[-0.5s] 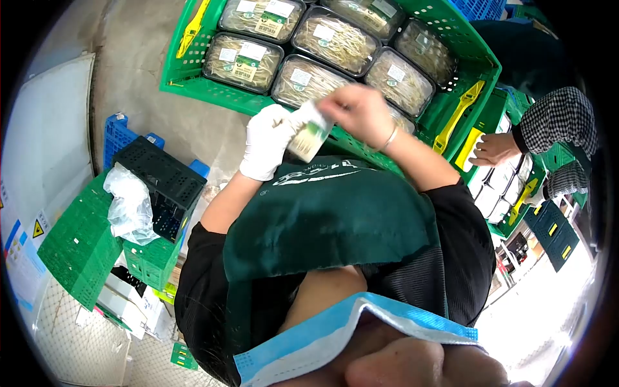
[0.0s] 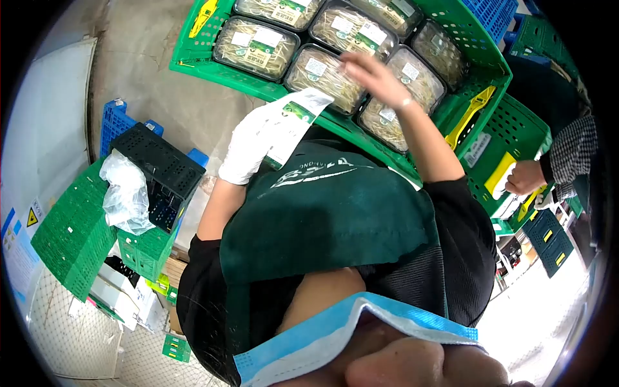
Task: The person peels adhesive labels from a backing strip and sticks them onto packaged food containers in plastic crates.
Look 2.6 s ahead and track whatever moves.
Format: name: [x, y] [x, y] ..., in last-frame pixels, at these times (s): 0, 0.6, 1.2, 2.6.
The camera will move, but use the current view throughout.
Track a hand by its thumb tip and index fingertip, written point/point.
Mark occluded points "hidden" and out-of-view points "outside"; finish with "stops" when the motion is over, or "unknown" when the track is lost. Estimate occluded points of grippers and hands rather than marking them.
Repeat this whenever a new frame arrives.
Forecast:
label backing strip: [293, 124] [280, 128] [342, 147] [325, 131]
green and white adhesive label: [299, 111] [345, 84] [350, 86] [350, 86]
green and white adhesive label: hidden [287, 118] [357, 138] [413, 135]
left hand: [278, 126]/[279, 114] [267, 137]/[270, 127] [331, 139]/[334, 134] [324, 115]/[328, 105]
right hand: [350, 73]/[350, 56] [355, 77]/[362, 68] [374, 129]/[376, 122] [344, 120]/[347, 108]

